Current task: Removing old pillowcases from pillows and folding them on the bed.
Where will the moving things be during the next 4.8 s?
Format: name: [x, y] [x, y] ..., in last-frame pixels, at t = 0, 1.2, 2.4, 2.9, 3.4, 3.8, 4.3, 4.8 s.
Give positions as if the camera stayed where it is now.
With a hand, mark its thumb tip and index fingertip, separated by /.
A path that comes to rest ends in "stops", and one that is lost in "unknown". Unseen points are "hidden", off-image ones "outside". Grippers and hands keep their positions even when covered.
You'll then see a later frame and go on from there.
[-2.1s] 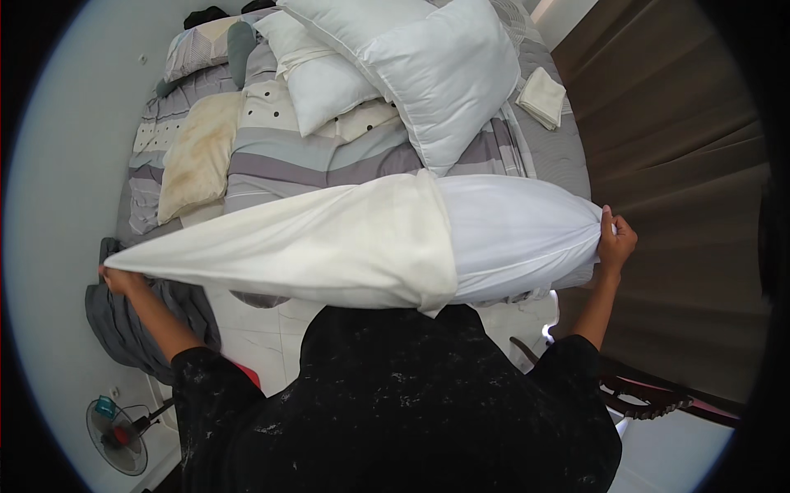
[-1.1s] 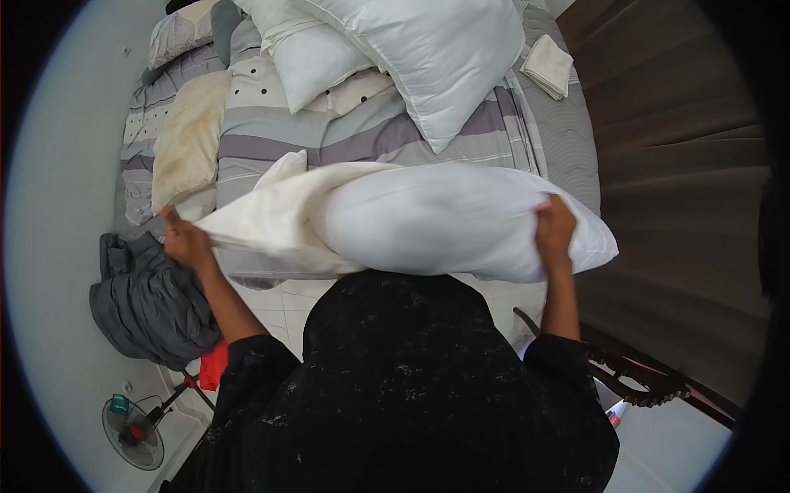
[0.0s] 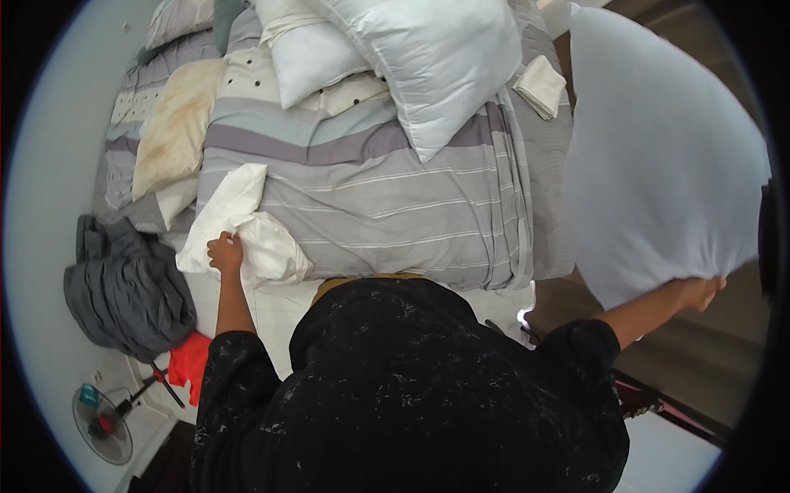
white pillow: [660, 160] [545, 179] [530, 168] [528, 121] [93, 112] [103, 93] [116, 90] [116, 90]
cream pillowcase: [247, 229] [356, 223] [281, 223] [252, 231] [238, 242] [271, 231] [285, 248] [292, 249]
left hand: [234, 237]/[228, 238] [335, 277]/[332, 270] [215, 229]/[214, 233] [260, 274]/[256, 270] [266, 283]/[263, 278] [279, 299]/[277, 283] [208, 208]/[205, 202] [199, 235]/[207, 217]
right hand: [716, 270]/[712, 264] [451, 204]/[448, 198] [513, 230]/[527, 238] [618, 215]/[639, 180] [231, 239]/[205, 223] [337, 264]/[329, 247] [382, 249]/[390, 238] [437, 224]/[440, 217]

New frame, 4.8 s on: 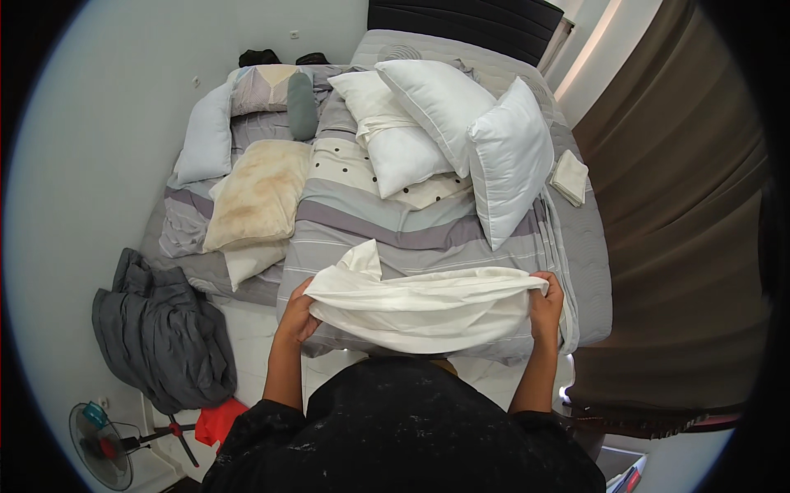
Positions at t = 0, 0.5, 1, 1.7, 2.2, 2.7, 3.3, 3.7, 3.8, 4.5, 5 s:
cream pillowcase: [420, 306] [406, 314] [429, 292] [534, 270] [532, 287] [608, 225] [554, 185] [529, 186] [530, 184] [568, 253] [528, 289]
left hand: [320, 289]/[328, 275] [278, 286]/[284, 274] [290, 230]/[293, 230] [455, 121]/[466, 107] [446, 106]/[434, 109] outside outside/[401, 6] [378, 25]/[370, 11] outside [176, 123]/[179, 98] [565, 165]/[562, 157]
right hand: [528, 283]/[530, 278] [520, 321]/[530, 313] [553, 309]/[559, 306] [576, 338]/[578, 332] [616, 331]/[619, 326] [726, 286]/[730, 283] [702, 236]/[710, 240] [706, 206]/[710, 198] [711, 188]/[714, 171] [715, 288]/[721, 281] [579, 179]/[578, 160]

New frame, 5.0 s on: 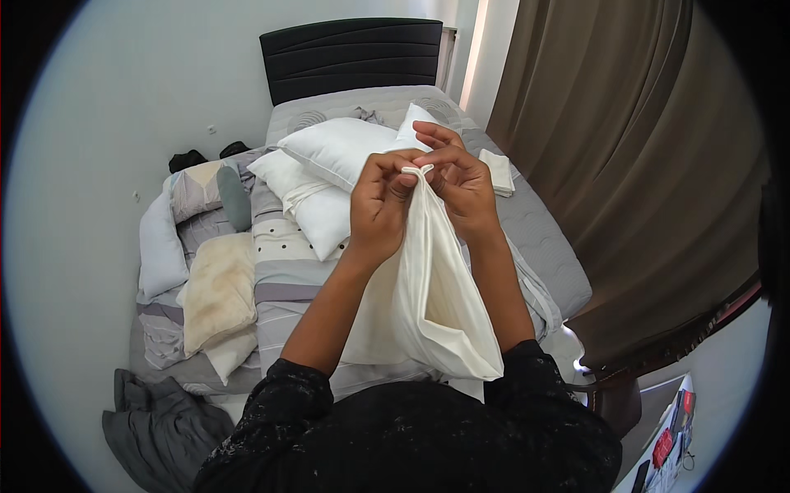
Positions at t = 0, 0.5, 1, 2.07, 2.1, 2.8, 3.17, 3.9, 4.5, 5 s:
cream pillowcase: [420, 290] [383, 243] [447, 197] [280, 212] [276, 210] [378, 371] [397, 363] [399, 307] [402, 312] [405, 319]
left hand: [403, 174]/[405, 168] [361, 135]/[361, 139] [332, 58]/[333, 59] [113, 110]/[125, 109] [112, 127]/[121, 124] [424, 466]/[423, 463] [441, 441]/[437, 434] [294, 328]/[294, 338] [306, 354]/[308, 360] [309, 298]/[303, 300]
right hand: [425, 178]/[420, 163] [462, 267]/[449, 249] [553, 149]/[563, 140] [349, 57]/[353, 37] [357, 64]/[360, 44] [481, 395]/[473, 395] [487, 364]/[490, 352] [511, 315]/[516, 308] [510, 312]/[509, 315] [516, 313]/[520, 312]

